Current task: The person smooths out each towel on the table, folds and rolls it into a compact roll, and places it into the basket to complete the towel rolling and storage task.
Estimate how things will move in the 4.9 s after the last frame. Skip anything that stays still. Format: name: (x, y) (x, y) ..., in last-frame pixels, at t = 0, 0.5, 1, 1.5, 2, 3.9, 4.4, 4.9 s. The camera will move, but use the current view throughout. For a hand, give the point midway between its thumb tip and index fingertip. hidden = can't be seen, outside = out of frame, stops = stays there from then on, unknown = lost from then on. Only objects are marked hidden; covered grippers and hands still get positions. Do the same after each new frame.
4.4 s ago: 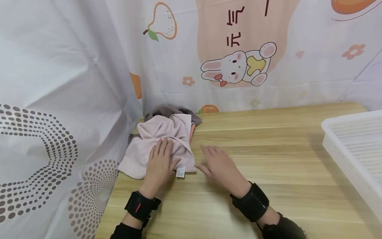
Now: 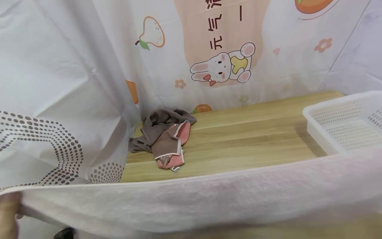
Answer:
light pink towel: hidden (229, 193) (227, 189) (228, 186) (232, 185) (229, 193) (232, 201) (231, 205)

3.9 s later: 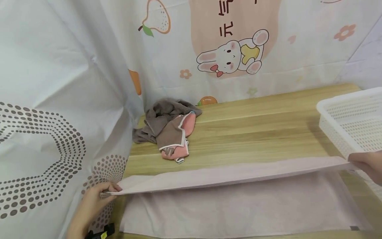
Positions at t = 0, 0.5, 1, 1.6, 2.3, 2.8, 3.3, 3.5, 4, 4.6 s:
light pink towel: (236, 189) (238, 197) (238, 203) (237, 191) (235, 179) (237, 179) (239, 182) (239, 181) (241, 179) (263, 177)
left hand: (118, 198) (119, 222) (137, 200) (157, 181) (151, 171) (173, 171) (189, 179) (200, 182) (219, 185) (243, 184)

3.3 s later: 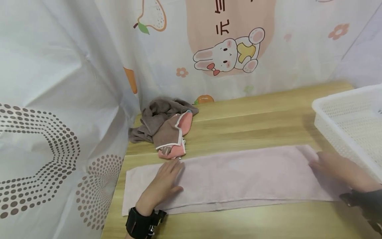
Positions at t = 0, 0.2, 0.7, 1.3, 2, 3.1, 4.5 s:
light pink towel: (236, 180) (235, 179) (238, 178) (260, 175) (274, 172) (241, 172) (244, 166)
left hand: (186, 178) (197, 181) (216, 184) (239, 182) (269, 177) (202, 166) (184, 158)
right hand: (322, 165) (314, 152) (330, 148) (325, 140) (296, 127) (240, 130) (203, 169)

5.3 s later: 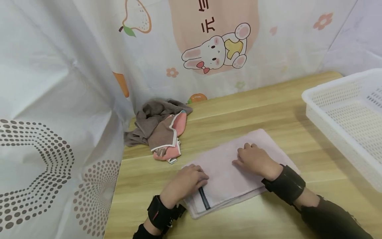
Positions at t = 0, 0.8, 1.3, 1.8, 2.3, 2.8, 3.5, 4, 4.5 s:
light pink towel: (233, 173) (239, 170) (238, 167) (238, 169) (236, 169) (237, 171) (238, 172) (238, 170) (233, 160)
left hand: (212, 182) (226, 155) (209, 124) (215, 131) (209, 131) (210, 136) (213, 136) stops
right hand: (242, 163) (237, 126) (247, 117) (241, 120) (246, 121) (247, 129) (242, 131) (245, 130) (246, 133)

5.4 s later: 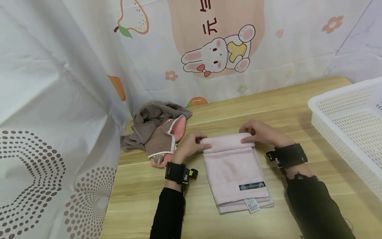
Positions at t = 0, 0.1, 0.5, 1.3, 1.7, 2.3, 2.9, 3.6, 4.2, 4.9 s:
light pink towel: (235, 171) (235, 171) (233, 168) (231, 161) (231, 161) (231, 160) (231, 158) (228, 150) (232, 156) (234, 157)
left hand: (213, 141) (214, 142) (215, 141) (218, 149) (217, 147) (216, 147) (216, 145) (219, 155) (216, 158) (229, 157)
right hand: (245, 138) (244, 139) (245, 138) (242, 146) (243, 144) (245, 143) (245, 147) (243, 154) (246, 148) (244, 155)

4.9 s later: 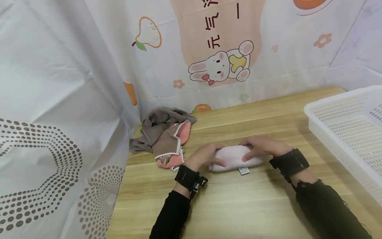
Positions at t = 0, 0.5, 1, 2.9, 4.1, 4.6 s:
light pink towel: (235, 157) (248, 160) (259, 161) hidden outside hidden
left hand: (231, 158) (242, 164) (255, 165) unknown
right hand: (244, 156) (257, 161) (273, 170) unknown

